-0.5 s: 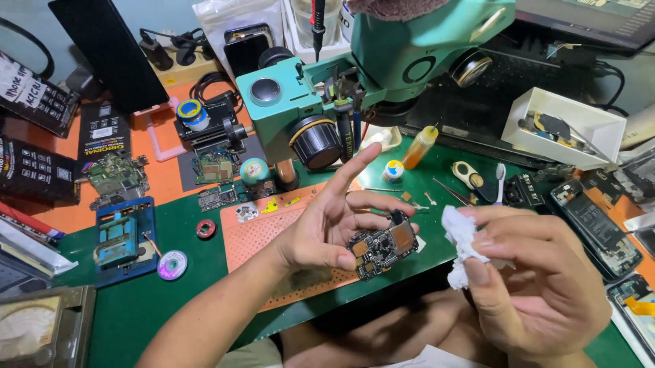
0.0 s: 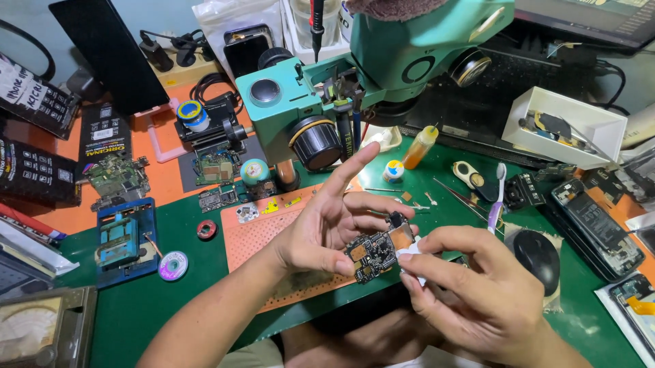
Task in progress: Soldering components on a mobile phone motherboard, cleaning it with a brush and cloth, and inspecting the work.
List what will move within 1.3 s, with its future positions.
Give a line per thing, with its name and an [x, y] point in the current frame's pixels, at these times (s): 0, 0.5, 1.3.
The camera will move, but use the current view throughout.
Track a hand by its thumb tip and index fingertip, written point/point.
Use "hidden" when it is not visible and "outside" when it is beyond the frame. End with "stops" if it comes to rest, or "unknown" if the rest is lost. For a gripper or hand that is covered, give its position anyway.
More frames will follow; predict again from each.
crumpled white tissue: [410, 256] [410, 248] [399, 273]
left hand: [352, 269]/[374, 149] [353, 274]/[364, 143] [352, 280]/[361, 140]
right hand: [408, 278]/[404, 256] [411, 301]/[388, 268] [403, 281]/[397, 260]

